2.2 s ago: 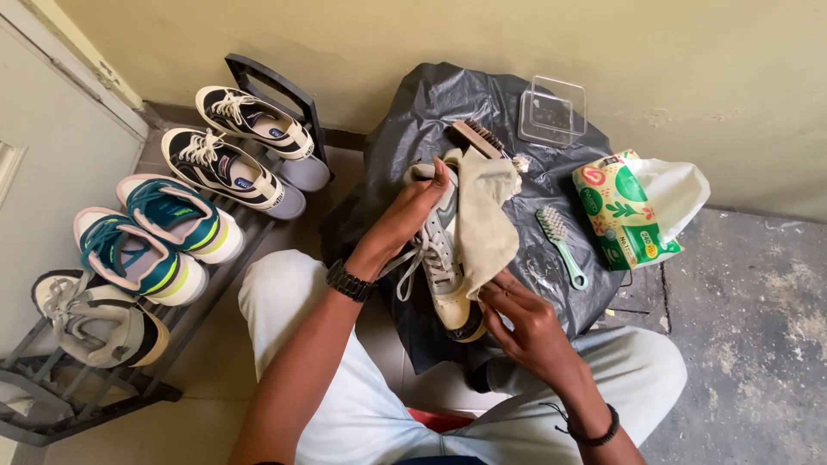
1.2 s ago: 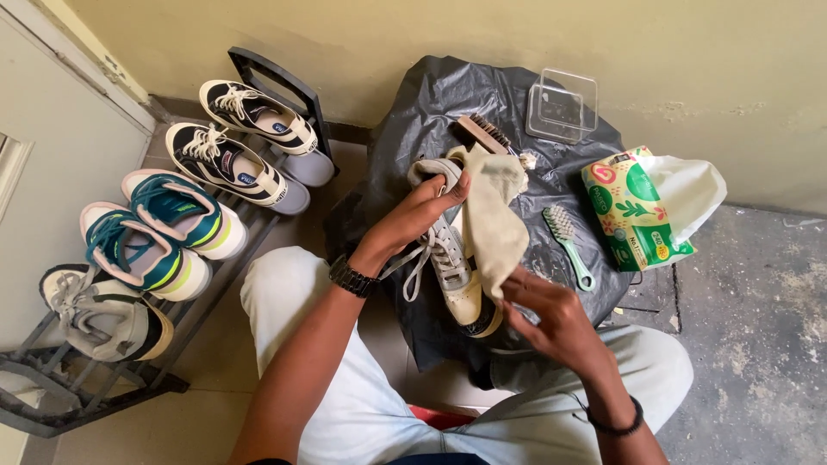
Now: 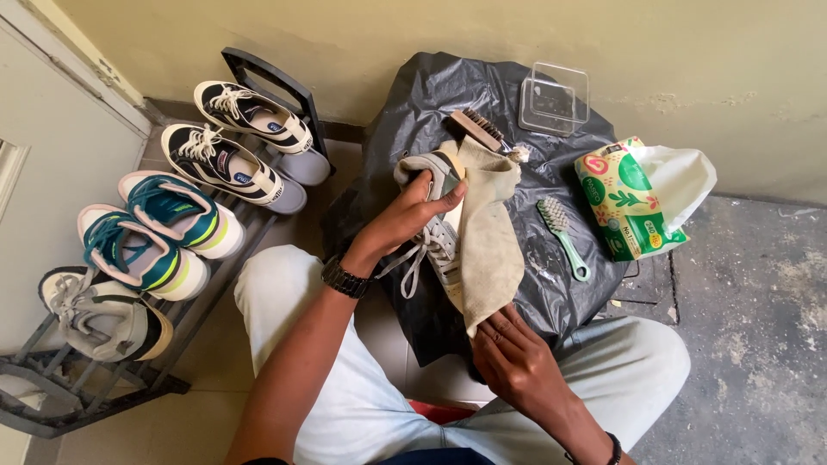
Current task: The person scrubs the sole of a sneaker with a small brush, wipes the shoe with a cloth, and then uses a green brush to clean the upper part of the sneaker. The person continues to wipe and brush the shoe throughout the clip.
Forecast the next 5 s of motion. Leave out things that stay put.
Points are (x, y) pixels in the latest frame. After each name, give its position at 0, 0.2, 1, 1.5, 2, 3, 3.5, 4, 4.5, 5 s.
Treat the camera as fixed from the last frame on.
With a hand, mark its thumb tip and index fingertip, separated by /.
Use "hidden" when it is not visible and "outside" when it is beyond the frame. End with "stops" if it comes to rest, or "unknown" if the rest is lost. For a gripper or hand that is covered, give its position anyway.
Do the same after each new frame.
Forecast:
gray, cream and black sneaker: (441, 235) (445, 236) (448, 220) (457, 230) (444, 202) (470, 181) (483, 181) (490, 158) (496, 144) (463, 129)
beige cloth: (490, 239) (492, 230) (502, 210) (527, 214) (552, 235) (565, 219) (543, 205) (514, 198) (506, 202) (467, 237)
left hand: (462, 185)/(427, 169) (466, 192)/(452, 182) (457, 239)/(432, 213) (458, 256)/(436, 199) (448, 216)/(406, 176) (436, 198)/(421, 164) (427, 203)/(424, 183) (413, 179)/(428, 178) (395, 169)/(436, 165) (372, 155)/(426, 147)
right hand: (474, 343)/(472, 334) (489, 318)/(483, 307) (500, 300)/(507, 279) (568, 262)/(566, 246) (611, 247)/(607, 236) (634, 228)/(622, 227) (526, 230)/(525, 223) (488, 214)/(484, 214) (487, 239)/(492, 238) (443, 280)/(438, 274)

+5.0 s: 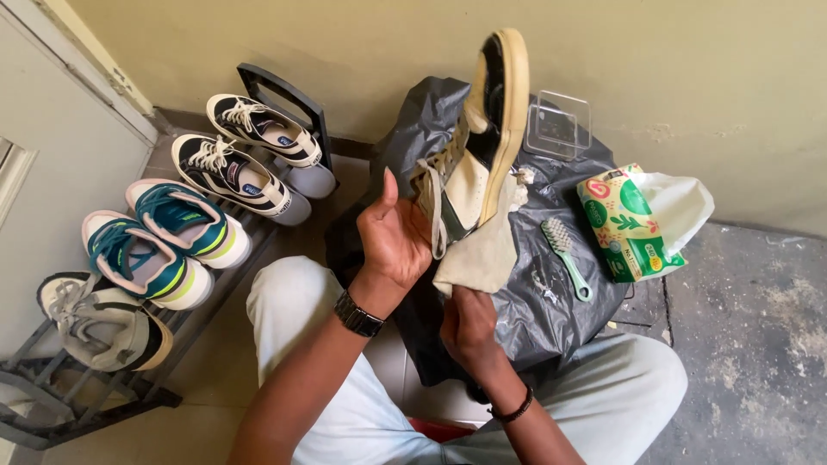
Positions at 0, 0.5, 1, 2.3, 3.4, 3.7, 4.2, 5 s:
gray, cream and black sneaker: (478, 149) (456, 142) (467, 141) (492, 248) (469, 272) (465, 269) (455, 268) (460, 264)
beige cloth: (482, 252) (487, 239) (477, 215) (504, 226) stops
green brush: (565, 256) (565, 256) (565, 256) (565, 256) (569, 252) (578, 253) (571, 259) (596, 133)
left hand: (390, 170)/(441, 165) (385, 166)/(435, 159) (384, 171)/(431, 163) (471, 271)/(465, 229) (430, 263)/(475, 254) (432, 260)/(475, 246) (454, 255)/(466, 221) (464, 248)/(466, 228)
right hand: (451, 294)/(446, 288) (461, 287)/(456, 280) (450, 249)/(447, 246) (595, 312)/(592, 285) (572, 285)/(585, 273) (584, 283)/(591, 273) (577, 286)/(575, 275) (625, 158)/(610, 137)

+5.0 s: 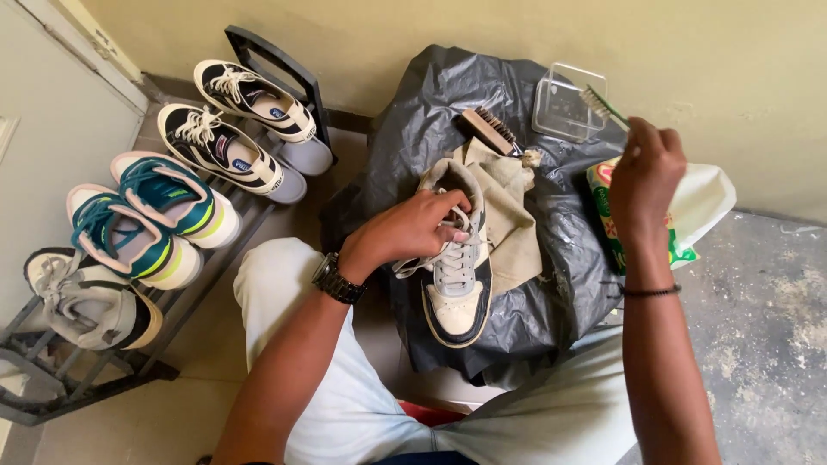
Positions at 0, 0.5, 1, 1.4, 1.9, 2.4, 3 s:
green brush: (612, 114) (584, 97) (611, 91) (605, 203) (500, 301) (485, 309) (478, 305)
left hand: (461, 238)/(465, 216) (465, 236)/(468, 212) (459, 234)/(464, 214) (472, 267)/(491, 192) (471, 236)/(488, 203) (466, 227)/(473, 208) (460, 222)/(464, 195)
right hand: (643, 144)/(628, 120) (605, 113)/(597, 105) (630, 109)/(624, 95) (607, 246)/(614, 240) (505, 323)/(516, 294) (488, 335)/(497, 310) (480, 331)/(485, 309)

